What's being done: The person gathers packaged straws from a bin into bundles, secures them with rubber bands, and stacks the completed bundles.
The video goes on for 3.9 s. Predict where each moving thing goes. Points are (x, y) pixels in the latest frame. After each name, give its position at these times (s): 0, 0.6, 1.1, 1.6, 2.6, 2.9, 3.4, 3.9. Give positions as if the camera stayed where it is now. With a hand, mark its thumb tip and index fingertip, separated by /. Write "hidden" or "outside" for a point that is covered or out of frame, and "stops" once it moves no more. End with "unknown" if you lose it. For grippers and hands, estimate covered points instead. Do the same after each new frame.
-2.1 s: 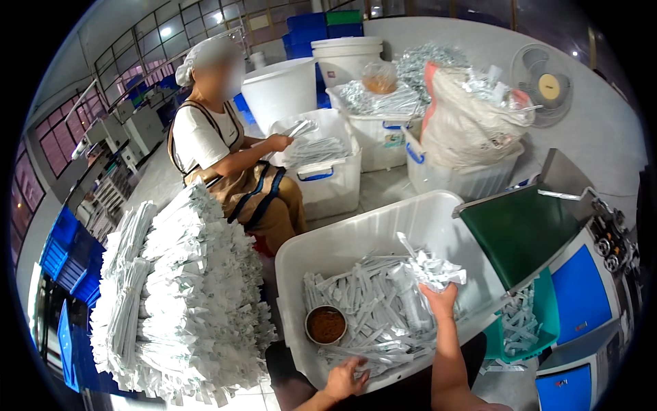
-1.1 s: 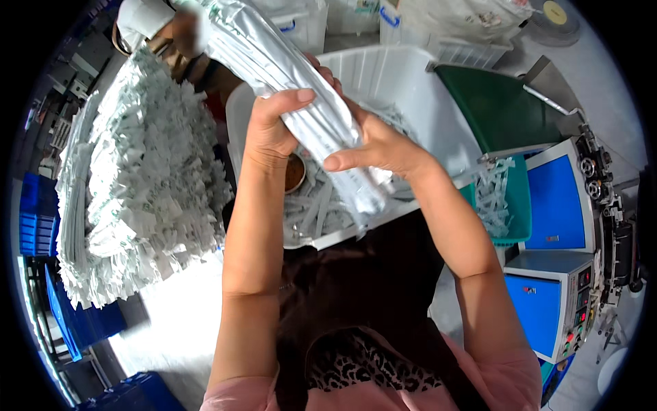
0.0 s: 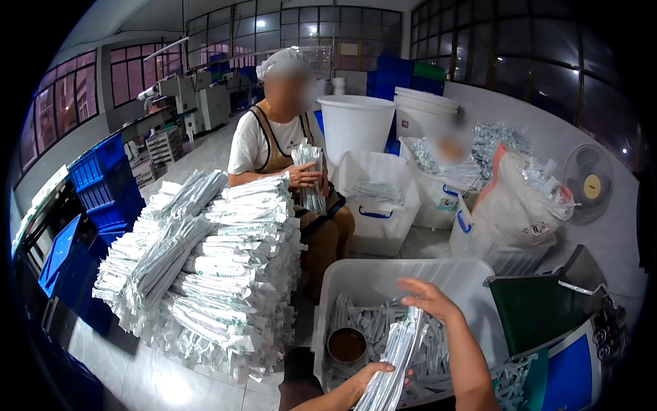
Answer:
bundle of wrapped straws: (395, 362) (372, 389) (377, 374) (373, 385) (300, 365) (311, 376) (321, 368) (365, 385)
rubber band: hidden hidden hidden hidden hidden hidden (353, 341) (381, 361)
left hand: (389, 368)/(410, 365) (381, 372)/(397, 371) (386, 379)/(381, 356) (380, 380)/(390, 380) (309, 360)/(308, 354) (311, 379)/(318, 376) (329, 363)/(328, 358) (377, 377)/(379, 368)
right hand: (407, 298)/(409, 277) (378, 349)/(374, 357) (362, 402)/(356, 390) (379, 355)/(392, 320) (353, 362)/(352, 364) (347, 361)/(347, 362) (357, 341)/(357, 337) (385, 371)/(387, 359)

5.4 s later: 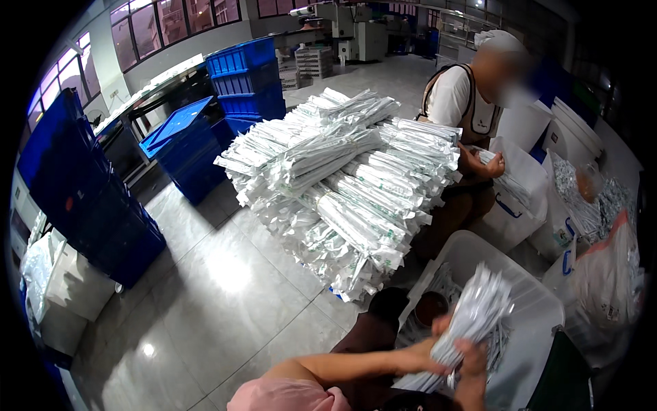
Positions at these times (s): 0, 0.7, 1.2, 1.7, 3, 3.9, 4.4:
bundle of wrapped straws: (462, 329) (301, 152) hidden hidden hidden hidden hidden
bundle of wrapped straws: hidden hidden hidden hidden (478, 365) (520, 306) (439, 353)
left hand: (447, 375)/(459, 351) (314, 143)/(298, 140) (269, 134)/(278, 123) (401, 354)/(407, 347) (393, 354)/(398, 351) (519, 332)/(523, 322) (428, 360)/(434, 359)
right hand: (459, 344)/(452, 319) (428, 338)/(437, 324) (466, 371)/(473, 366) (465, 362)/(467, 362) (474, 369)/(483, 369) (484, 340)/(510, 327) (418, 381)/(425, 377)

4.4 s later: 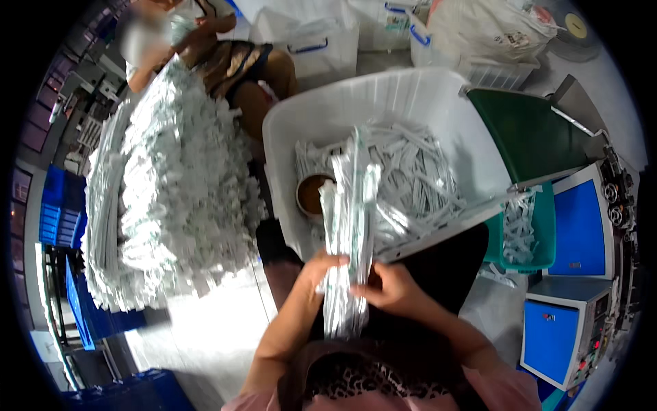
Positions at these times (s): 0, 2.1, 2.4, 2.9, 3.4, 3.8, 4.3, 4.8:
bundle of wrapped straws: (349, 241) (357, 250) (344, 240) (341, 245) (374, 257) (357, 255) (295, 248) (299, 247)
left hand: (344, 261)/(357, 246) (320, 233)/(382, 233) (340, 245)/(364, 240) (338, 237)/(353, 227) (375, 239)/(399, 240) (353, 256)/(381, 246) (296, 250)/(305, 229) (302, 240)/(304, 227)
right hand: (354, 290)/(363, 273) (331, 194)/(324, 200) (359, 153)/(340, 156) (351, 307)/(339, 292) (365, 214)/(360, 195) (339, 204)/(330, 198) (327, 217)/(327, 215) (325, 209)/(325, 207)

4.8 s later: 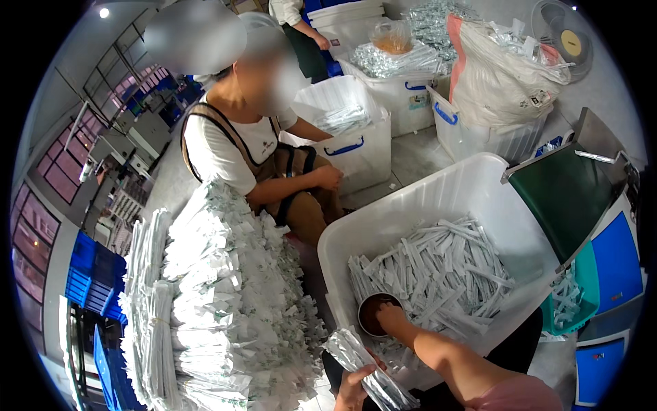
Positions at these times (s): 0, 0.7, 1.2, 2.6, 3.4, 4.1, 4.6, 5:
bundle of wrapped straws: (368, 372) (413, 375) (405, 382) (416, 318) (408, 325) (160, 333) hidden hidden
rubber band: hidden (414, 307) (416, 344) hidden hidden hidden hidden hidden
left hand: (371, 367)/(370, 351) (423, 379)/(429, 351) (398, 390)/(418, 372) (399, 336)/(415, 325) (426, 380)/(422, 353) (188, 348)/(160, 337) (388, 389)/(381, 372) (393, 372)/(387, 363)
right hand: (381, 318)/(381, 315) (421, 296)/(423, 296) (440, 346)/(436, 340) (424, 335)/(421, 334) (405, 351)/(387, 309) (411, 373)/(404, 360) (454, 299)/(460, 293) (434, 311)/(439, 316)

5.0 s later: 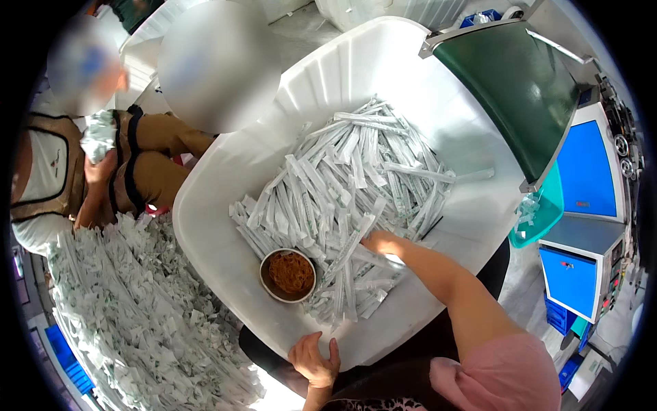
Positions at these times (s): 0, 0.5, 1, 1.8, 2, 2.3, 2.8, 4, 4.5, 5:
bundle of wrapped straws: hidden hidden hidden hidden hidden hidden hidden (356, 330) (384, 361) (362, 359)
left hand: (329, 343)/(318, 337) (325, 345)/(319, 341) (328, 348)/(322, 344) (327, 349)/(323, 346) (327, 349)/(323, 345) (339, 343)/(332, 340) (337, 339)/(330, 335) (349, 325)/(372, 290) (376, 368)/(407, 329) (356, 356)/(371, 327)
right hand: (357, 238)/(367, 238) (366, 218)/(373, 211) (369, 227)/(390, 192) (377, 230)/(389, 206) (373, 224)/(385, 202) (382, 217)/(389, 204) (374, 213)/(378, 194) (377, 368)/(368, 334) (339, 340)/(315, 318) (352, 350)/(353, 320)

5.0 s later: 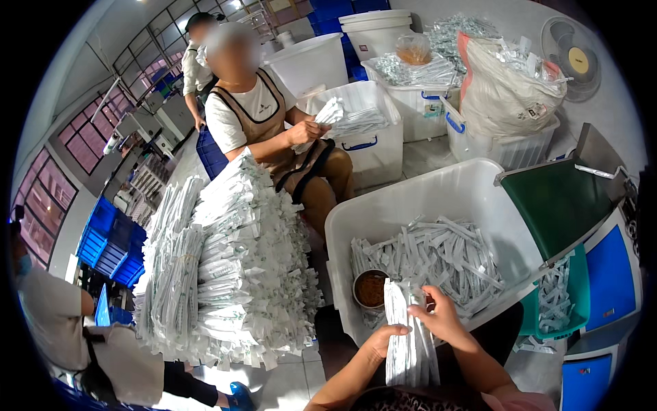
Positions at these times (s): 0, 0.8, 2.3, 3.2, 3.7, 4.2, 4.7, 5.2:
bundle of wrapped straws: (408, 334) (387, 330) (347, 333) (353, 319) (355, 321) (381, 337) (390, 335) (402, 324)
rubber band: hidden hidden hidden hidden (368, 310) (406, 293) (392, 313) hidden
left hand: (405, 330)/(421, 321) (385, 329)/(403, 315) (347, 334)/(357, 321) (359, 328)/(367, 323) (365, 326)/(367, 317) (383, 358)/(404, 328) (395, 348)/(408, 334) (407, 357)/(411, 342)
right hand: (411, 307)/(420, 289) (446, 254)/(443, 252) (382, 305)/(383, 304) (381, 295)/(381, 295) (367, 311)/(369, 308) (418, 280)/(415, 283) (396, 319)/(390, 288) (402, 334)/(390, 313)

